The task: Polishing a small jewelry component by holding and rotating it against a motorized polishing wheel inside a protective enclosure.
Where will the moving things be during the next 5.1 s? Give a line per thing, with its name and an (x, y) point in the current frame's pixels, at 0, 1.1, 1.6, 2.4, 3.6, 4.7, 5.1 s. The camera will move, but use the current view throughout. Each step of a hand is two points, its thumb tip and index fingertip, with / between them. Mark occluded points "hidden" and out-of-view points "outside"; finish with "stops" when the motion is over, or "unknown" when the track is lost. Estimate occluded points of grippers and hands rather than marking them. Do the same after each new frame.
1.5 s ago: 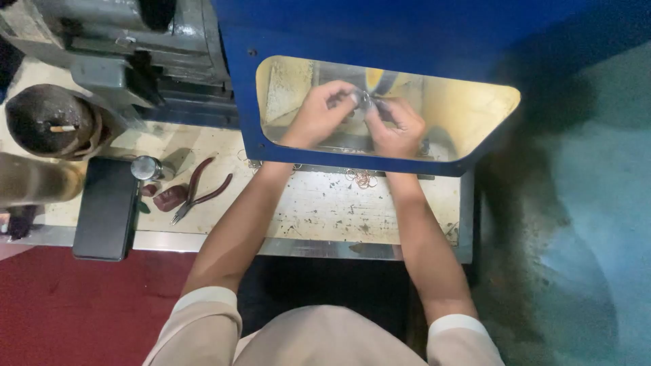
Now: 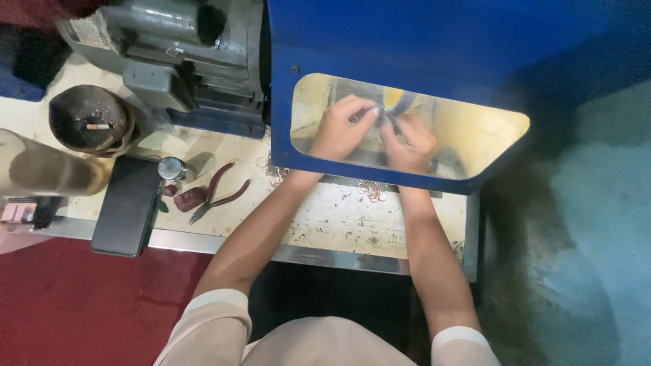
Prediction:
small metal ring: (382, 112) (384, 115) (378, 113) (379, 114) (381, 118) (381, 115) (357, 123)
left hand: (378, 110)/(379, 104) (381, 113)/(380, 105) (375, 111)/(373, 100) (377, 114)/(377, 108) (377, 112)/(376, 108) (383, 111)/(379, 105) (367, 100)/(363, 93)
right hand: (384, 116)/(382, 117) (387, 115)/(385, 119) (381, 118)/(380, 113) (382, 119)/(381, 125) (381, 123)/(383, 122) (382, 117)/(380, 117) (358, 128)/(361, 126)

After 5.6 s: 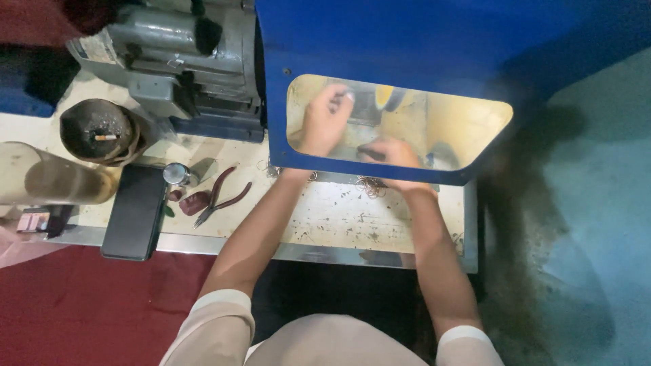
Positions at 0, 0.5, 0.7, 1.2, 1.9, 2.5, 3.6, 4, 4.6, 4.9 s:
left hand: (351, 96)/(348, 89) (376, 126)/(375, 123) (356, 112)/(356, 109) (348, 107)/(349, 103) (371, 114)/(365, 105) (377, 122)/(376, 114) (375, 127)/(374, 117) (346, 96)/(337, 88) stops
right hand: (360, 155)/(359, 150) (366, 186)/(376, 189) (361, 173)/(368, 173) (372, 169)/(375, 162) (361, 126)/(365, 122) (376, 123)/(375, 127) (370, 128)/(374, 133) (367, 111)/(376, 99) (360, 108)/(374, 94) (367, 115)/(399, 90)

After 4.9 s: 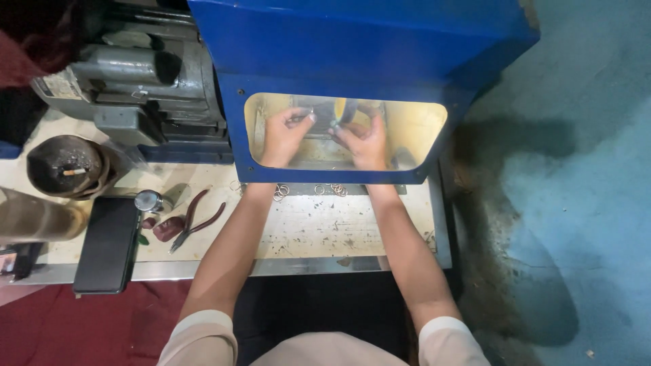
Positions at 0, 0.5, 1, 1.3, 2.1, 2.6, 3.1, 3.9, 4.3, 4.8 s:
left hand: (315, 114)/(305, 106) (311, 110)/(301, 105) (330, 124)/(328, 121) (342, 127)/(340, 122) stops
right hand: (334, 130)/(361, 105) (319, 164)/(317, 150) (325, 131)/(331, 126) (339, 132)/(341, 131) (336, 124)/(338, 126) (342, 126)/(344, 128) (339, 123)/(339, 121) (336, 128)/(338, 123) stops

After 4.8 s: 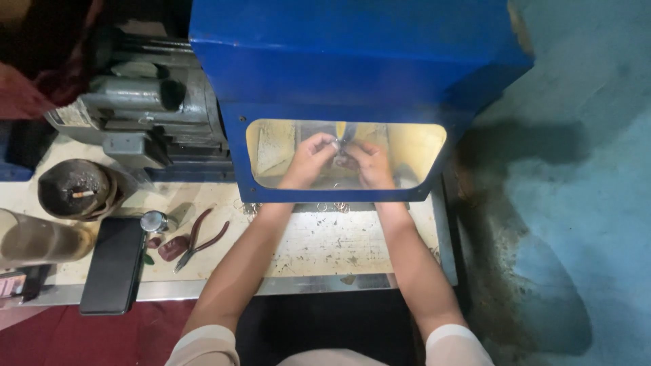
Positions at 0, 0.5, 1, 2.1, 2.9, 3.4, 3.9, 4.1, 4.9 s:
left hand: (338, 144)/(339, 140) (335, 144)/(337, 141) (341, 143)/(343, 139) (336, 139)/(329, 126) (342, 137)/(342, 133) (341, 146)/(341, 141) (337, 143)/(339, 138) (336, 140)/(336, 135) (336, 142)/(339, 141)

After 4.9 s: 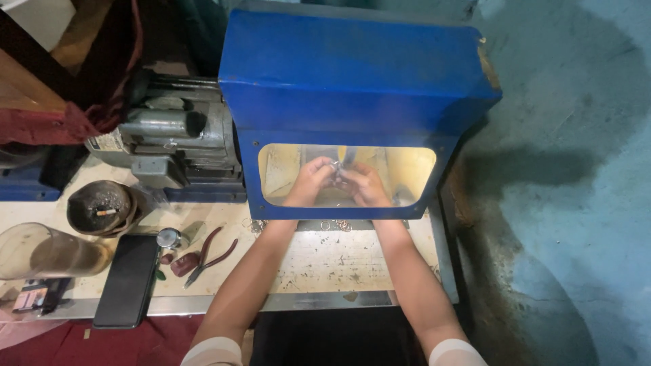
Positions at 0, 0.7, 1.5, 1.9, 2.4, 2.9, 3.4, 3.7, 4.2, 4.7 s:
right hand: (339, 170)/(341, 165) (337, 174)/(342, 174) (339, 169)/(342, 171) (339, 171)/(342, 171) (337, 168)/(341, 171) (337, 174)/(336, 178) (336, 175)/(340, 173) (336, 175)/(345, 168) (340, 174)/(355, 156) (339, 169)/(354, 152)

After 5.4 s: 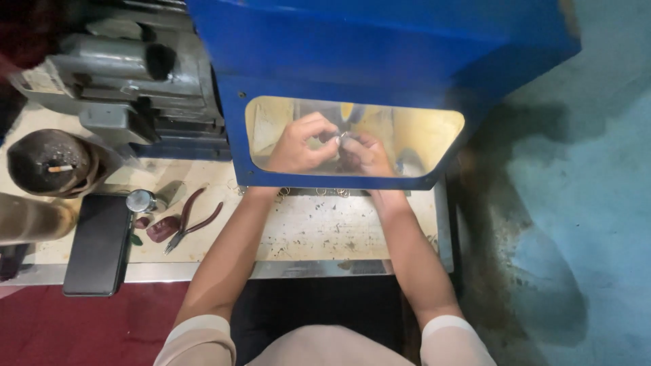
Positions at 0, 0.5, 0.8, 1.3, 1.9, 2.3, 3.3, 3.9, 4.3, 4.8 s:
small metal ring: (343, 137) (345, 137) (338, 122) (339, 119) (344, 125) (343, 125) (338, 120) (342, 133) (342, 132) (341, 124)
left hand: (340, 140)/(340, 135) (345, 142)/(347, 139) (337, 125)/(339, 123) (337, 123)/(339, 120) (342, 128)/(344, 123) (342, 125)/(345, 121) (335, 123)/(337, 121) (336, 134)/(341, 131) (339, 133)/(339, 127) (339, 125)/(340, 119)
right hand: (338, 142)/(340, 136) (346, 139)/(347, 138) (340, 128)/(341, 131) (341, 126)/(342, 129) (348, 131)/(345, 130) (349, 129)/(348, 133) (339, 128)/(339, 136) (343, 134)/(346, 131) stops

